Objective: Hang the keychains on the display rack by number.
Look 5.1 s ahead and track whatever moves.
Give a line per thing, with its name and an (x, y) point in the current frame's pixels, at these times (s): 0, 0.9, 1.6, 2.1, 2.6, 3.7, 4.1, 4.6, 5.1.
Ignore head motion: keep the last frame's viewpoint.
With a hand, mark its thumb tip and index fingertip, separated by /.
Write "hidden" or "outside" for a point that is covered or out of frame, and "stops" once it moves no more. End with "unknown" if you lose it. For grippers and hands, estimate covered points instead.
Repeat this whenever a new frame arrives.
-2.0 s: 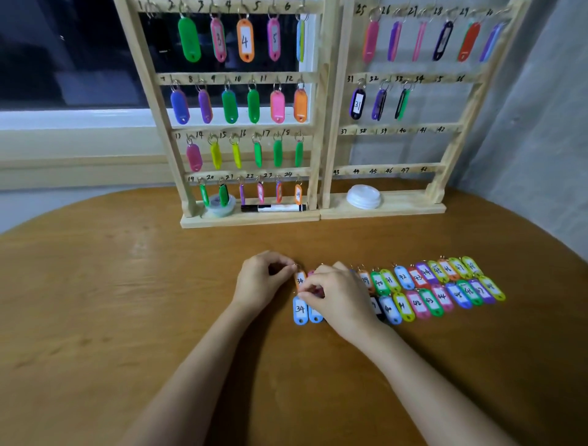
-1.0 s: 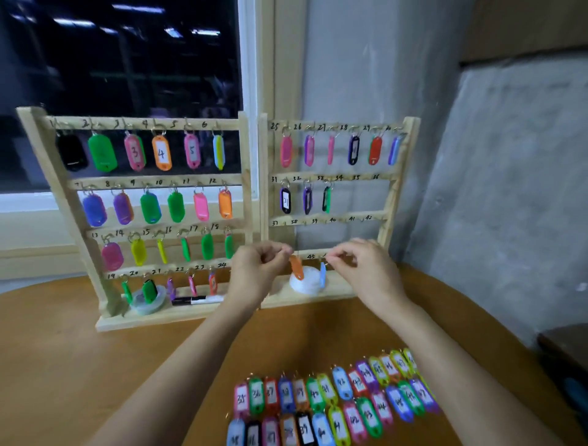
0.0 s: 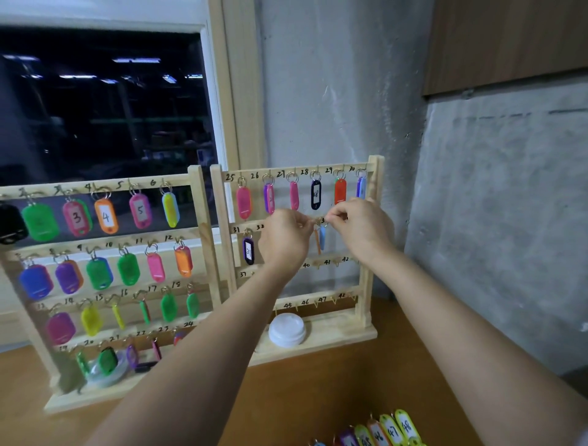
pink key tag 35: outside outside outside outside outside (347, 246) (340, 236) (337, 238) (334, 241)
light blue key tag 35: outside outside outside outside outside (360, 271) (352, 244) (341, 240) (339, 241)
left hand: (312, 216)/(310, 220) (207, 432)/(208, 430) outside outside outside (338, 224)/(338, 232) (334, 210)/(337, 215) (333, 229)/(331, 225) (248, 389)/(250, 384)
right hand: (329, 210)/(326, 218) (246, 436)/(243, 427) outside outside outside (362, 247)/(358, 250) (352, 220)/(350, 220) (344, 218)/(343, 216) (286, 387)/(284, 378)

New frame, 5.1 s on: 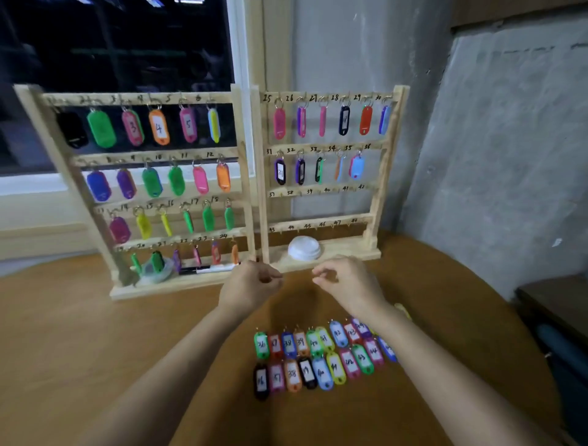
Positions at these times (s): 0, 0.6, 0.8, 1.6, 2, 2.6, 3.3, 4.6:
green key tag 36: (262, 345) (262, 345) (261, 344) (259, 295) (331, 238) (381, 159) (377, 161) (373, 165)
black key tag 36: (262, 381) (262, 381) (262, 381) (279, 314) (358, 241) (391, 178) (378, 165) (376, 165)
left hand: (281, 279)/(282, 277) (252, 333)/(257, 319) (253, 330)/(257, 328) (259, 282)/(261, 287) (324, 221)/(323, 228) (378, 138)/(378, 144) (371, 155)/(373, 156) (266, 336)/(270, 329)
right hand: (314, 276)/(311, 271) (266, 343)/(262, 337) (251, 358)/(252, 344) (280, 294)/(278, 296) (359, 220)/(357, 221) (397, 158)/(393, 161) (387, 145)/(383, 146) (275, 348)/(276, 340)

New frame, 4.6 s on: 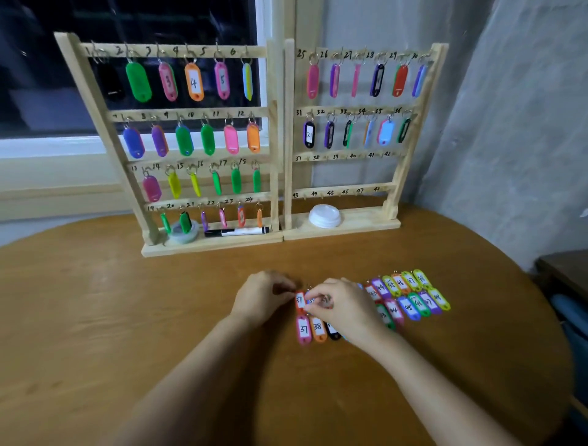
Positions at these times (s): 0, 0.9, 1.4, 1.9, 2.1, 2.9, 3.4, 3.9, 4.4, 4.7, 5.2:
red key tag 37: (300, 302) (282, 287) (286, 256) (315, 179) (315, 166) (305, 176) stops
pink key tag 37: (304, 329) (300, 309) (309, 280) (321, 199) (316, 184) (307, 177) stops
dark blue key tag 38: (312, 299) (312, 299) (312, 299) (312, 299) (312, 299) (312, 299) (312, 299) (309, 297) (307, 295) (308, 299) (314, 234)
orange key tag 38: (319, 328) (319, 328) (319, 328) (319, 328) (319, 328) (319, 328) (319, 328) (319, 328) (313, 309) (318, 299) (323, 239)
left hand: (291, 294)/(294, 287) (271, 270)/(272, 271) (277, 239)/(279, 247) (304, 163)/(307, 172) (307, 151)/(311, 155) (295, 208)/(296, 210) (311, 286)/(308, 283) (307, 285)/(307, 290) (304, 284)/(305, 288) (300, 280)/(305, 282) (309, 214)/(312, 217)
right hand: (302, 302)/(303, 296) (307, 291)/(300, 290) (306, 265)/(305, 267) (324, 179)/(321, 182) (318, 166)/(314, 167) (314, 191)/(312, 187) (324, 291)/(322, 287) (318, 302)/(318, 292) (310, 300)/(311, 298) (310, 285)/(314, 287) (331, 220)/(328, 222)

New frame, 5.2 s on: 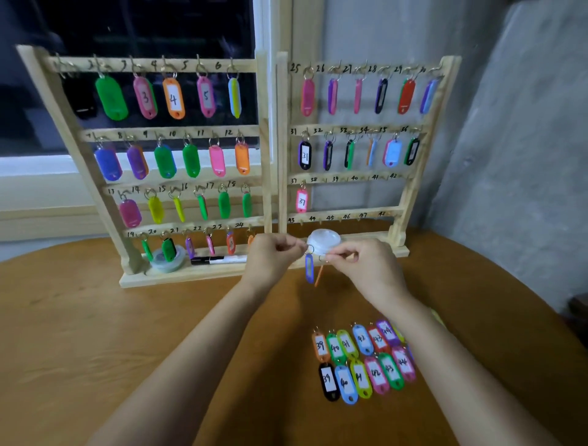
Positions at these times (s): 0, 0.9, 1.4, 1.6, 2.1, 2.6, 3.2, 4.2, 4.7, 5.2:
dark blue key tag 38: (310, 268) (317, 200) stops
orange key tag 38: (319, 275) (325, 197) stops
orange key tag 39: (321, 347) (321, 347) (321, 347) (321, 347) (321, 347) (320, 346) (316, 311) (346, 197) (344, 198) (341, 199)
black key tag 39: (329, 382) (329, 382) (329, 382) (329, 382) (329, 382) (330, 382) (337, 319) (353, 198) (342, 198) (344, 200)
left hand: (303, 245)/(307, 249) (318, 175)/(321, 178) (300, 247)/(303, 245) (299, 298)/(301, 294) (315, 330)/(318, 324) (313, 327)/(315, 326) (313, 294)/(318, 299) (343, 174)/(348, 180) (333, 198)/(335, 201) (318, 302)/(319, 301)
right hand: (329, 253)/(325, 254) (332, 173)/(330, 179) (332, 229)/(328, 222) (330, 296)/(326, 287) (331, 349)/(331, 343) (321, 361)/(321, 356) (344, 306)/(341, 304) (354, 175)/(352, 179) (351, 181)/(350, 177) (359, 293)/(356, 287)

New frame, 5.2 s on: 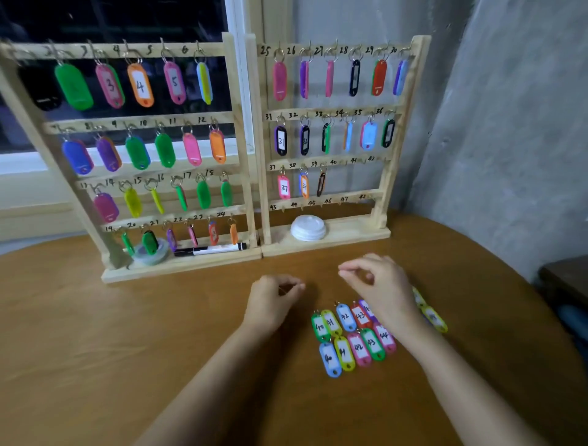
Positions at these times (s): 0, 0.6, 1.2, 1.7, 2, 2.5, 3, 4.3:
green key tag 40: (321, 326) (321, 326) (317, 319) (323, 275) (332, 230) (348, 182) (345, 175) (343, 180)
light blue key tag 40: (330, 359) (330, 359) (327, 351) (334, 291) (348, 239) (356, 186) (352, 175) (346, 180)
left hand: (301, 285)/(303, 283) (314, 310)/(318, 305) (309, 303)/(314, 305) (315, 254)/(318, 256) (325, 212)/(328, 215) (344, 157)/(344, 161) (342, 153)/(343, 157) (323, 315)/(320, 304)
right hand: (340, 273)/(338, 267) (319, 339)/(320, 330) (322, 326)/(319, 327) (334, 271)/(333, 270) (354, 220)/(351, 219) (358, 163)/(356, 166) (351, 154)/(350, 157) (352, 302)/(348, 299)

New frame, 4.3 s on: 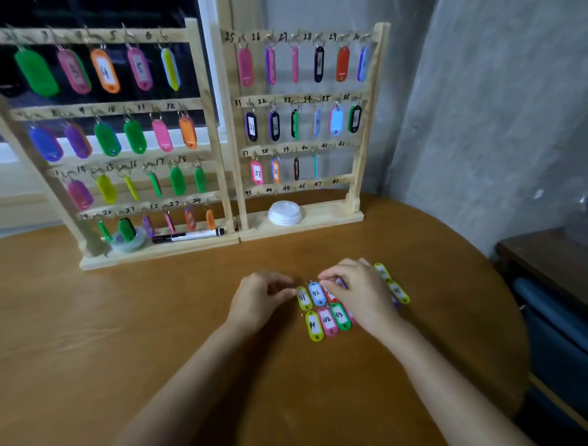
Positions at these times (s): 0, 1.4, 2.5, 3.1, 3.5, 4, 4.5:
yellow key tag 41: (304, 298) (283, 268) (335, 156) (332, 160) stops
yellow key tag 41: (314, 326) (305, 276) (345, 167) (333, 165) stops
left hand: (295, 292)/(292, 283) (279, 253)/(283, 256) (334, 133)/(333, 140) (329, 145)/(330, 146) (322, 205)/(318, 205) (303, 287)/(308, 273) (303, 282)/(309, 277)
right hand: (321, 279)/(317, 276) (309, 265)/(308, 267) (348, 147)/(346, 149) (337, 142)/(337, 144) (333, 201)/(331, 197) (325, 281)/(323, 276) (316, 305)/(317, 299)

